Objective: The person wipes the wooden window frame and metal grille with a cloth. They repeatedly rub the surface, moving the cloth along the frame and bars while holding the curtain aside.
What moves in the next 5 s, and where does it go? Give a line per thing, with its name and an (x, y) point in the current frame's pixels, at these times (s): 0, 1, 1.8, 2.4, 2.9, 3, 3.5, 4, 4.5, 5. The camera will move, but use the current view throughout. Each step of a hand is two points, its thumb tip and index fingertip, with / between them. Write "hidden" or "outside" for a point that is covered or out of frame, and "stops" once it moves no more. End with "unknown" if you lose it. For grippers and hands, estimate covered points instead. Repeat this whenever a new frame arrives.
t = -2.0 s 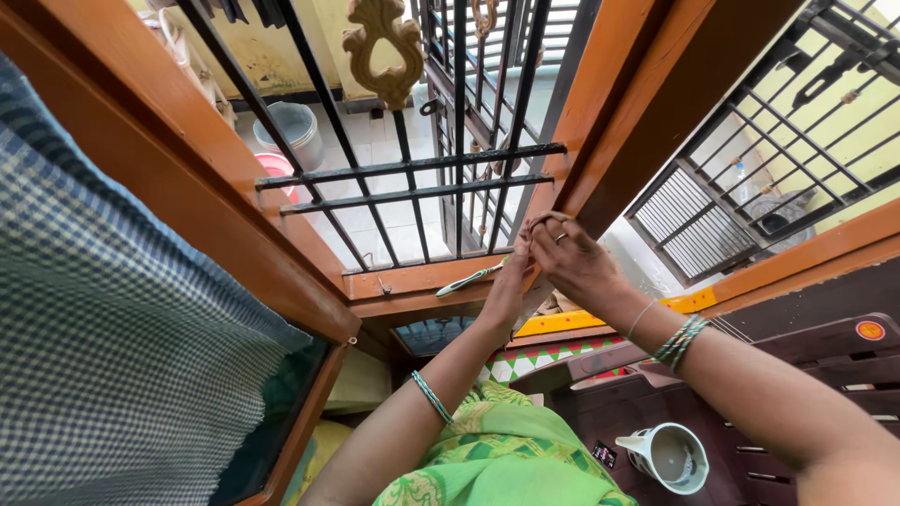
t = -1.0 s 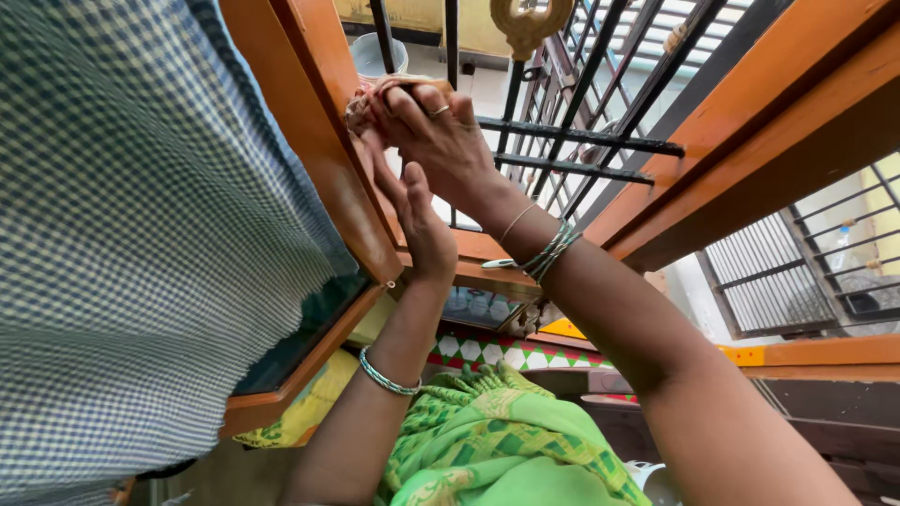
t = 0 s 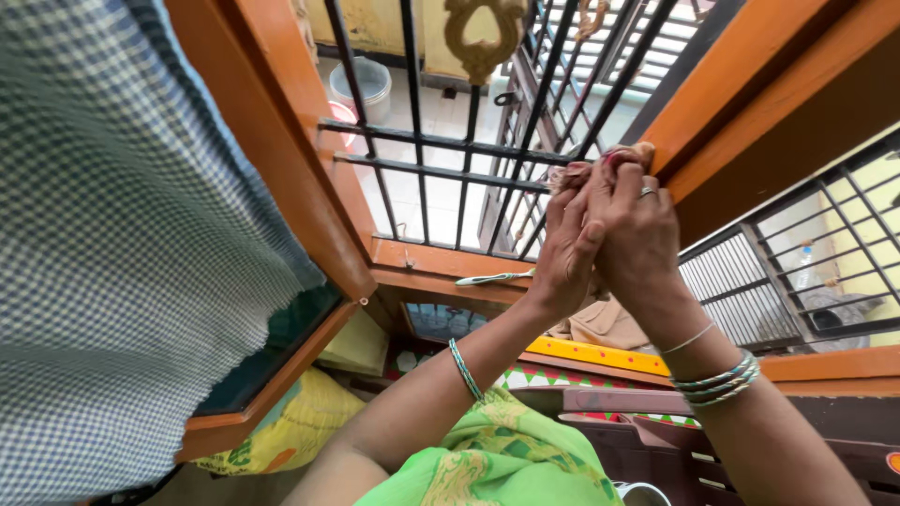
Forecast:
beige and red cleaning rag: (598, 166) (293, 68) (504, 182) (604, 134) outside outside (604, 133) outside (533, 108) (464, 41)
left hand: (594, 228)/(592, 179) (284, 180)/(279, 150) (481, 198)/(464, 152) (526, 139)/(495, 106) outside outside (606, 167)/(596, 113) outside (548, 145)/(526, 94) (413, 60)/(425, 15)
right hand: (597, 194)/(607, 155) (274, 109)/(264, 65) (509, 190)/(521, 158) (722, 97)/(760, 63) outside outside (601, 154)/(619, 144) outside (534, 132)/(546, 110) (507, 51)/(513, 39)

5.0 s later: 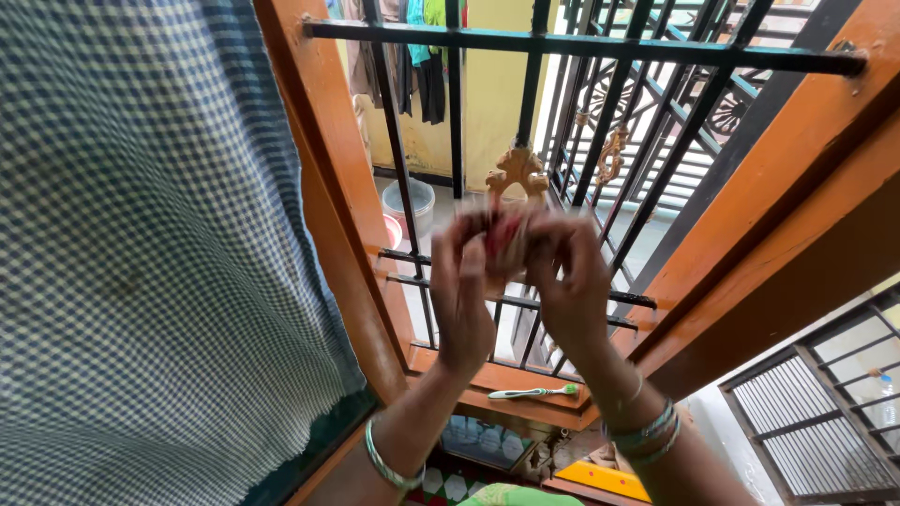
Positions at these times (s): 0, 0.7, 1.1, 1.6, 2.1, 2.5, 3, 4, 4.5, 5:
beige and red cleaning rag: (506, 239) (495, 190) (475, 267) (530, 139) (489, 270) (495, 267) (516, 252) (489, 306) (482, 268) (442, 274)
left hand: (472, 254)/(480, 222) (487, 230)/(486, 193) (467, 288)/(467, 266) (508, 205)/(502, 166) (489, 279)/(487, 260) (470, 265)/(458, 252) (510, 257)/(510, 242) (463, 312)/(464, 295) (476, 280)/(469, 265) (421, 255)/(409, 248)
right hand: (536, 244)/(540, 237) (493, 212)/(509, 192) (497, 291)/(496, 276) (512, 179)/(512, 144) (502, 280)/(498, 247) (537, 265)/(531, 247) (514, 275)/(520, 237) (518, 312)/(527, 302) (484, 290)/(488, 269) (470, 273)/(484, 258)

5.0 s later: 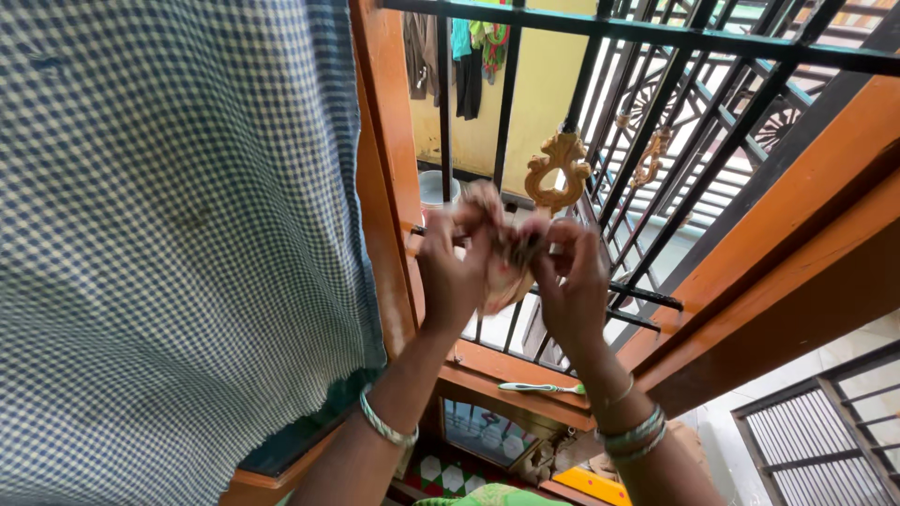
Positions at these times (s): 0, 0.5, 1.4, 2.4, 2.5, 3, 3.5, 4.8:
beige and red cleaning rag: (506, 246) (502, 47) (478, 247) (452, 192) (450, 223) (443, 279) (455, 88) (458, 224)
left hand: (487, 226)/(477, 219) (496, 60)/(499, 28) (467, 260)/(467, 252) (443, 220)/(432, 185) (440, 246)/(432, 214) (441, 288)/(449, 284) (430, 253)/(436, 223) (440, 272)/(421, 237)
right hand: (534, 248)/(548, 235) (502, 63)/(515, 43) (482, 274)/(482, 261) (444, 218)/(459, 187) (441, 249)/(445, 223) (445, 284)/(444, 273) (447, 124)/(463, 84) (483, 241)/(484, 219)

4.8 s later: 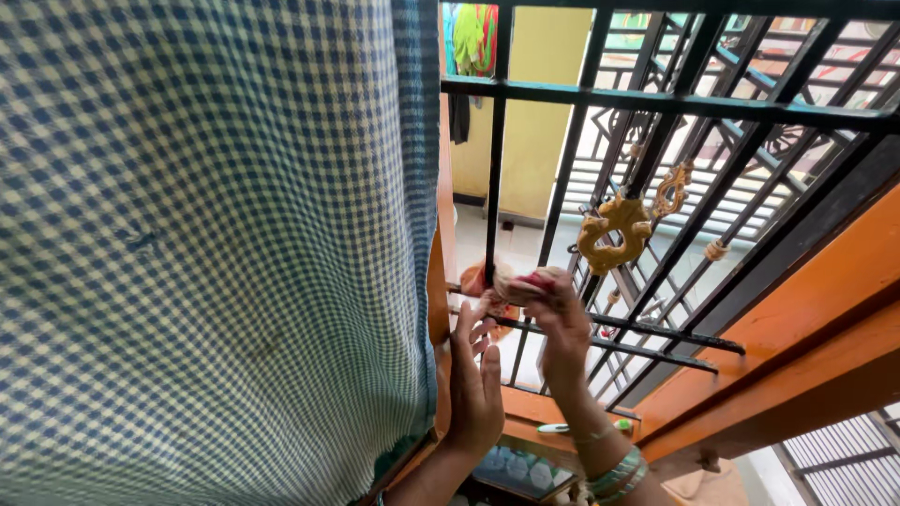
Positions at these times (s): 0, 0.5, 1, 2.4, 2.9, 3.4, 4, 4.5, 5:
beige and red cleaning rag: (506, 290) (556, 319) (614, 216) (592, 165) (565, 265) (554, 287) (568, 312) (629, 304) (620, 305)
left hand: (494, 348)/(466, 307) (548, 308)/(550, 306) (553, 281)/(534, 226) (604, 160)/(596, 138) (575, 248)/(562, 242) (552, 291)/(540, 267) (547, 313)/(541, 287) (600, 313)/(582, 279) (606, 290)/(606, 284)
right hand: (537, 307)/(535, 282) (666, 326)/(691, 305) (659, 207)/(672, 172) (645, 145)/(573, 141) (575, 290)/(620, 235) (573, 317)/(581, 283) (570, 330)/(576, 325) (645, 317)/(664, 299) (601, 329)/(625, 298)

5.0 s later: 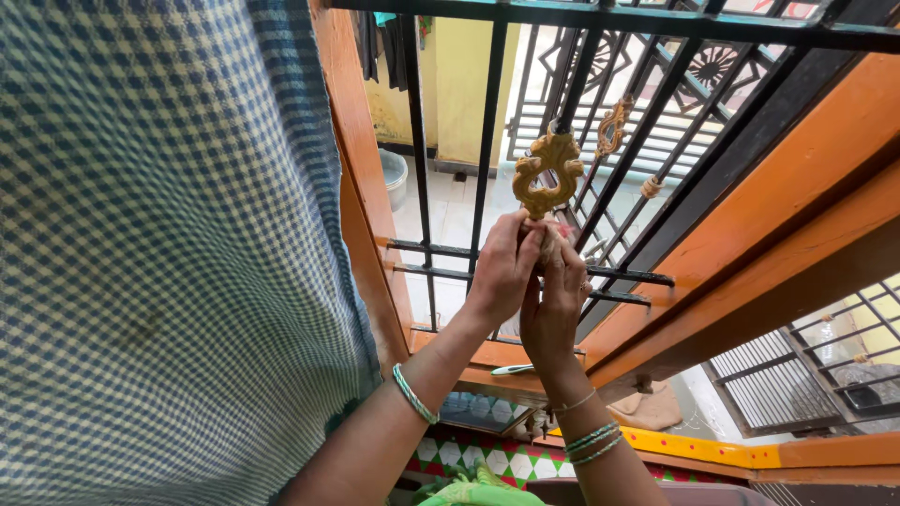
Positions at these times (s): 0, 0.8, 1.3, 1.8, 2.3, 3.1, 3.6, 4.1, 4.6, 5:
beige and red cleaning rag: (548, 239) (637, 153) (566, 61) (583, 164) (674, 161) (625, 196) (636, 279) (819, 136) (808, 124) (673, 268)
left hand: (534, 226)/(535, 220) (567, 177)/(560, 138) (516, 181)/(515, 130) (545, 219)/(551, 179) (627, 239)/(625, 228) (633, 281)/(611, 217) (627, 336)/(613, 284) (781, 322)/(758, 210) (815, 231)/(763, 143) (675, 293)/(658, 274)
right hand: (532, 266)/(551, 232) (704, 132)/(703, 129) (592, 47)/outside (594, 162)/(603, 127) (735, 128)/(758, 120) (620, 201)/(618, 190) (653, 288)/(658, 281) (852, 135)/(849, 129) (852, 135)/(830, 117) (673, 279)/(682, 268)

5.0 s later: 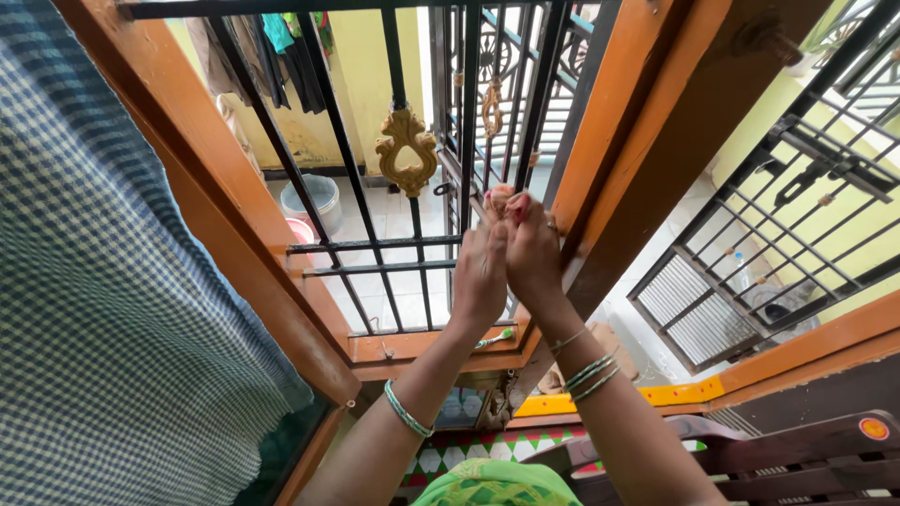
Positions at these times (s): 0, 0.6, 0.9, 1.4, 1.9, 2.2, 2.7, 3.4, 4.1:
beige and red cleaning rag: (503, 207) (500, 216) (487, 218) (504, 248) (448, 265) (396, 224) (393, 261) (249, 253) (312, 255)
left hand: (500, 225)/(500, 217) (464, 252)/(483, 246) (472, 262)/(463, 244) (501, 275)/(490, 252) (447, 272)/(443, 263) (394, 269)/(381, 244) (381, 273)/(373, 256) (316, 300)/(252, 277) (361, 305)/(318, 261)
right hand: (507, 216)/(513, 205) (516, 240)/(511, 217) (485, 238)/(482, 223) (523, 260)/(524, 248) (456, 280)/(455, 255) (410, 230)/(401, 201) (404, 272)/(393, 245) (269, 270)/(255, 236) (320, 269)/(304, 248)

